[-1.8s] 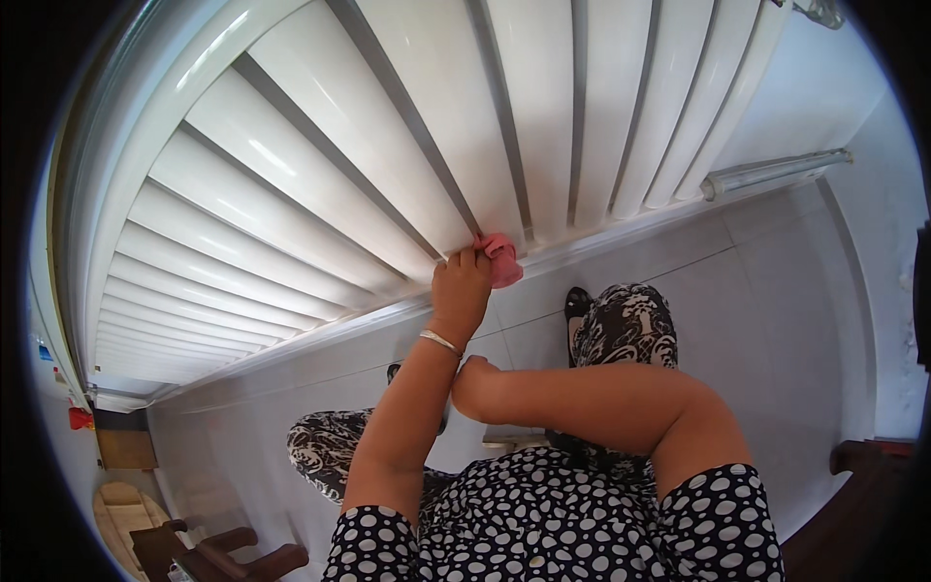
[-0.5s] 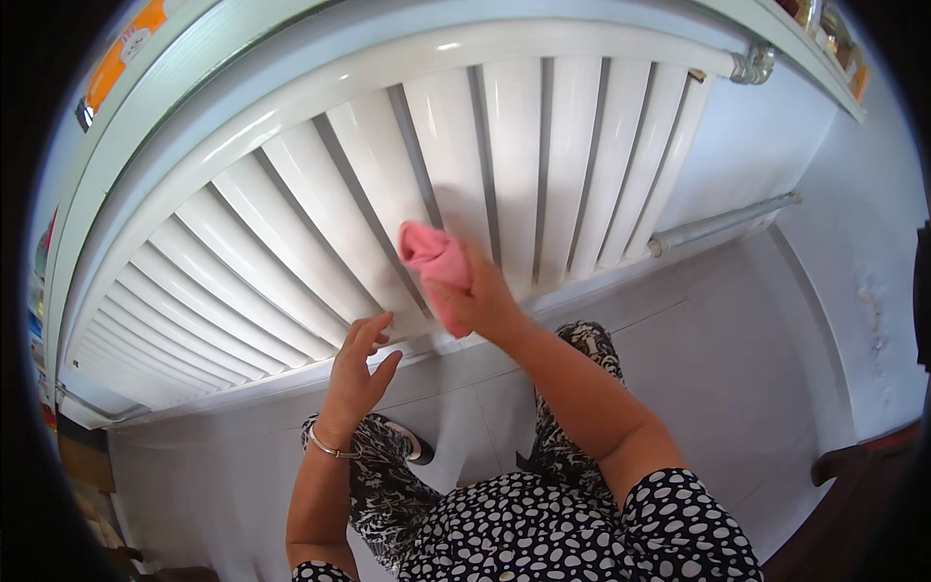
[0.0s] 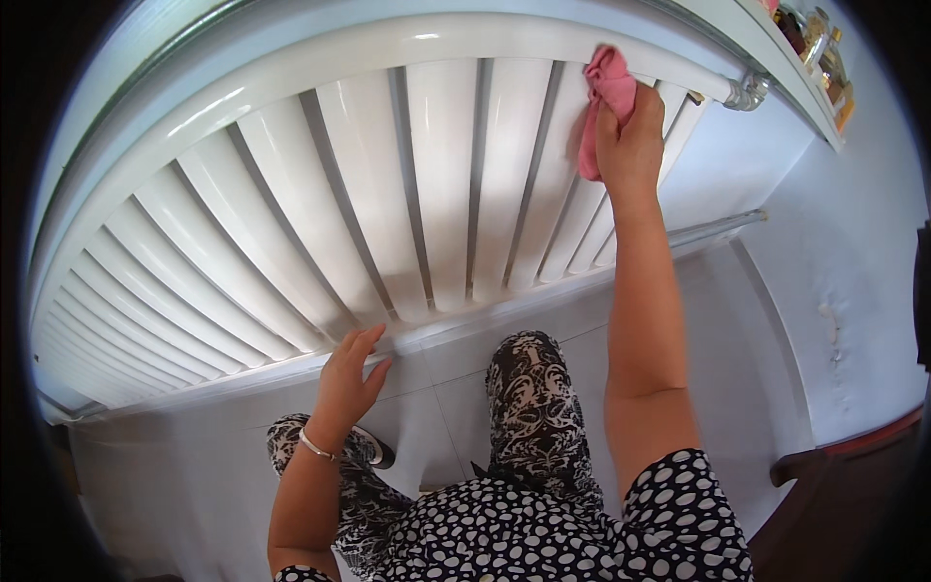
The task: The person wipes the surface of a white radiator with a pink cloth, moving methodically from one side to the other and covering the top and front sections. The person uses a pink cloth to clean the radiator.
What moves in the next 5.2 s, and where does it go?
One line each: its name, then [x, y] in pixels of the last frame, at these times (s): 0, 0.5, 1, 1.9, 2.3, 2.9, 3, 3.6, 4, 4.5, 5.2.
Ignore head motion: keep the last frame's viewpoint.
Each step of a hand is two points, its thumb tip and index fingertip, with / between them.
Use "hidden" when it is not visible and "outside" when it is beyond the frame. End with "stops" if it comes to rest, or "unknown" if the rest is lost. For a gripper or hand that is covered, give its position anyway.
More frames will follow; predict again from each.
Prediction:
pink cloth: [605, 102] [562, 241] [540, 299] [610, 205] [569, 286] [643, 135] [650, 119] [579, 264] [591, 254] [659, 163] [590, 284]
left hand: [386, 364]/[382, 328] [390, 377]/[388, 335] [383, 369]/[377, 333] [371, 377]/[366, 343] [367, 373]/[362, 340] [358, 374]/[353, 343] [354, 372]/[349, 342] [351, 372]/[346, 342] [351, 374]/[346, 344] [343, 376]/[335, 346] [353, 376]/[347, 344]
right hand: [604, 103]/[628, 86] [560, 241]/[578, 237] [539, 279]/[556, 272] [614, 195]/[623, 192] [570, 269]/[583, 269] [643, 118]/[659, 119] [650, 101]/[664, 102] [581, 250]/[591, 251] [592, 241]/[604, 244] [669, 147]/[681, 150] [595, 268]/[603, 269]

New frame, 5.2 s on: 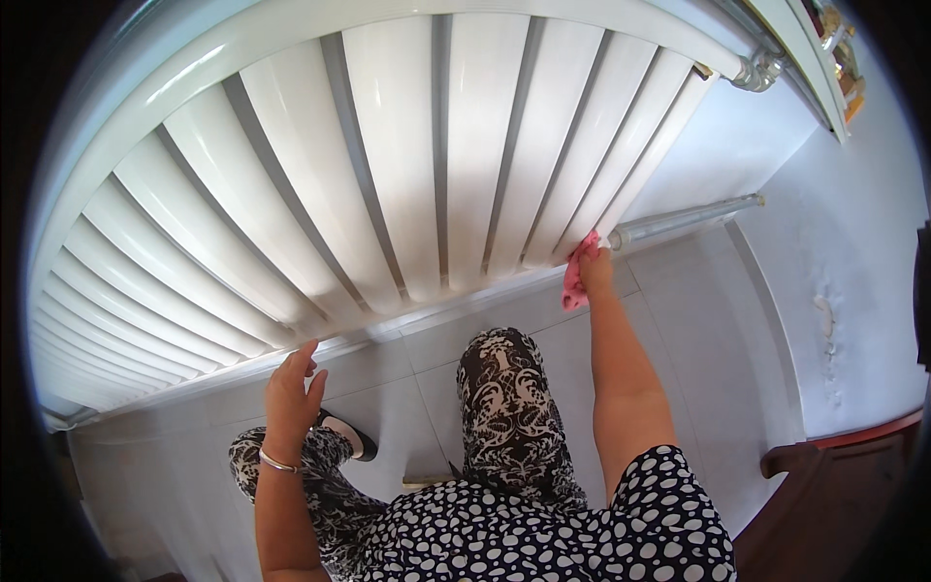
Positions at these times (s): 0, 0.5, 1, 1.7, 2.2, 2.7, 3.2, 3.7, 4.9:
pink cloth: [579, 269] [663, 142] [622, 198] [589, 251] [657, 115] [585, 227] [555, 273] [641, 110] [556, 266]
right hand: [584, 253]/[593, 253] [664, 124]/[679, 128] [628, 181]/[636, 185] [594, 233]/[603, 237] [662, 106]/[679, 108] [585, 217]/[599, 221] [554, 252]/[568, 255] [638, 85]/[667, 85] [554, 248]/[567, 246]

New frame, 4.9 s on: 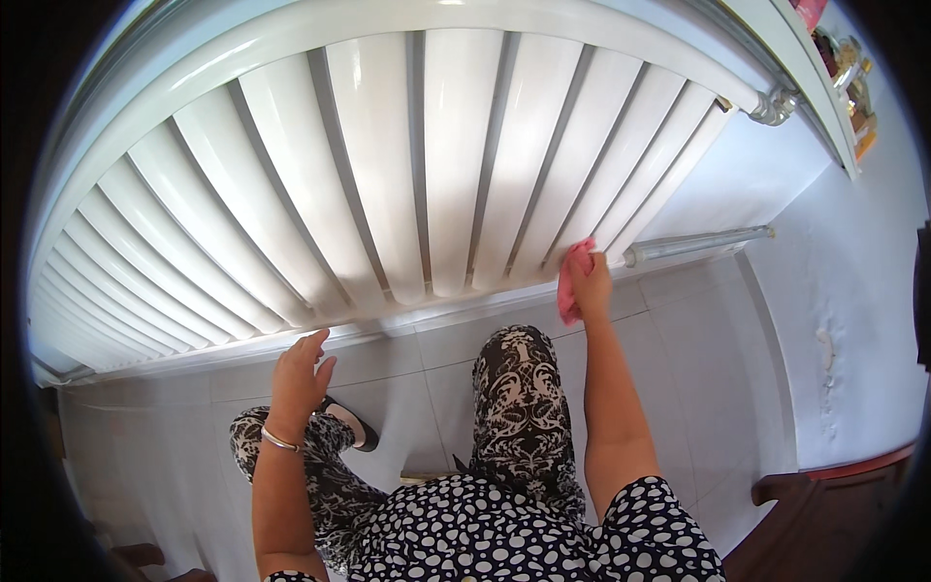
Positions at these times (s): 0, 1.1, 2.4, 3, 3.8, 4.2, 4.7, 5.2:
pink cloth: [573, 276] [572, 274] [594, 206] [544, 293] [630, 145] [567, 252] [544, 293] [637, 115]
right hand: [573, 259]/[585, 258] [579, 254]/[587, 259] [600, 199]/[608, 183] [541, 282]/[553, 267] [633, 122]/[652, 119] [566, 237]/[579, 230] [544, 275]/[555, 265] [636, 98]/[656, 83]

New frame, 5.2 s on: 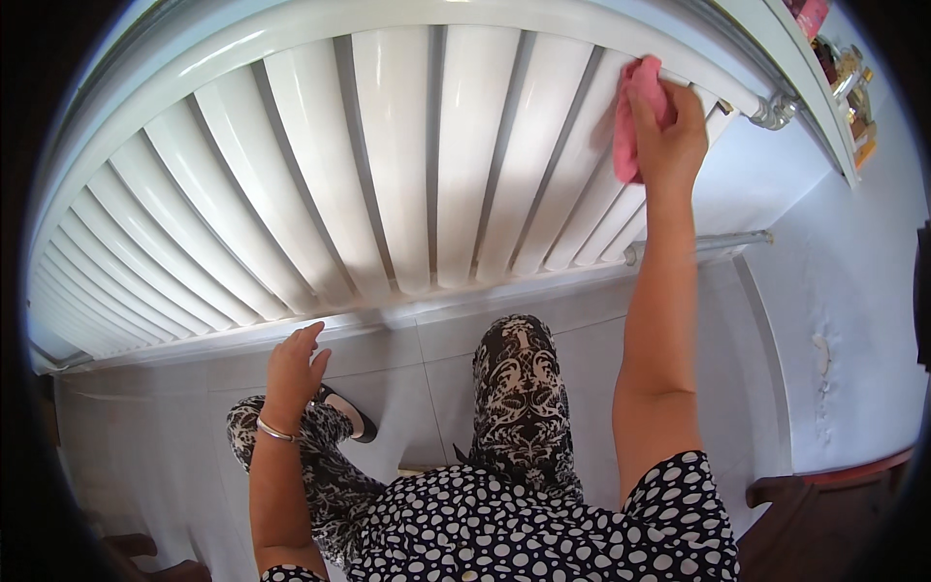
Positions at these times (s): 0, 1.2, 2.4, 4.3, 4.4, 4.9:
pink cloth: [637, 113] [529, 278] [512, 274] [484, 267] [481, 267] [479, 215]
right hand: [637, 97]/[656, 84] [525, 269]/[533, 256] [509, 252]/[523, 254] [478, 289]/[466, 274] [477, 292]/[464, 277] [493, 234]/[484, 218]

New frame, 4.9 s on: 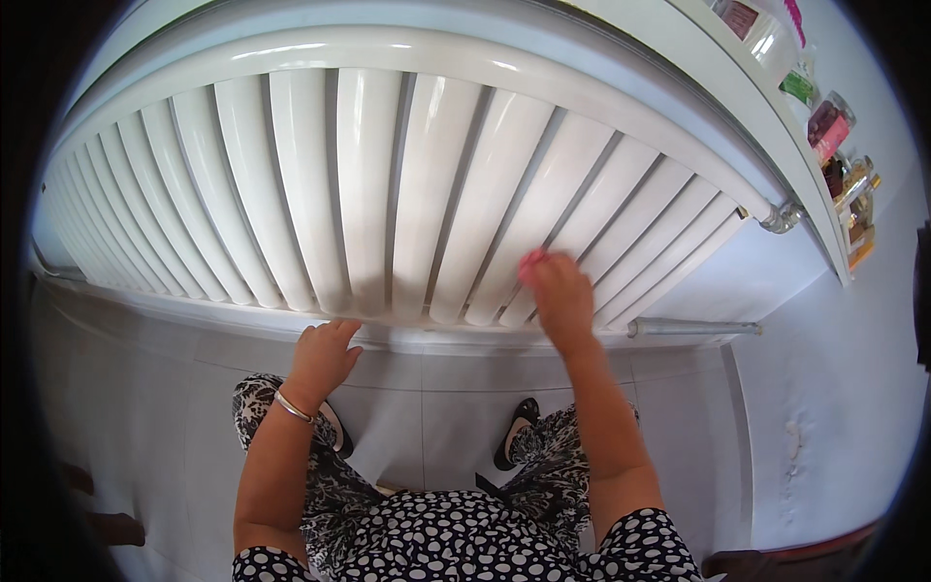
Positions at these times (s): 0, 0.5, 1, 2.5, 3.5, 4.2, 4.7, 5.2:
pink cloth: [534, 263] [578, 216] [512, 315] [517, 311] [591, 193] [507, 284] [479, 334] [534, 237]
right hand: [541, 283]/[538, 267] [580, 205]/[596, 191] [517, 301]/[529, 288] [524, 292]/[533, 291] [588, 182]/[607, 166] [505, 292]/[506, 273] [476, 333]/[480, 321] [538, 238]/[548, 213]

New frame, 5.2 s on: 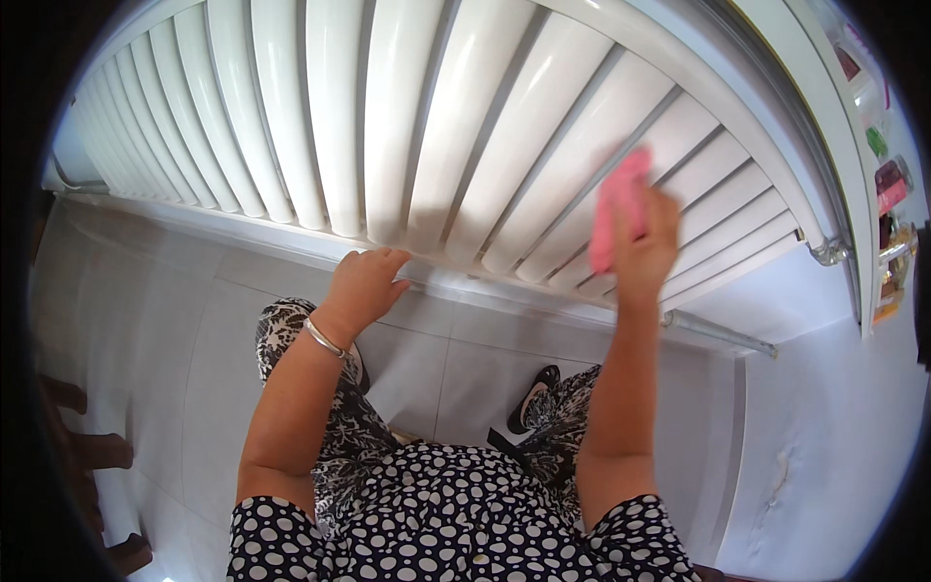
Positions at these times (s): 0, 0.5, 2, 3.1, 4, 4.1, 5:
pink cloth: [617, 205] [598, 198] [655, 140] [520, 286] [568, 160] [549, 180] [517, 232]
right hand: [620, 207]/[636, 185] [598, 201]/[609, 180] [670, 124]/[684, 123] [524, 271]/[530, 255] [571, 177]/[568, 157] [552, 197]/[549, 181] [524, 219]/[527, 202]

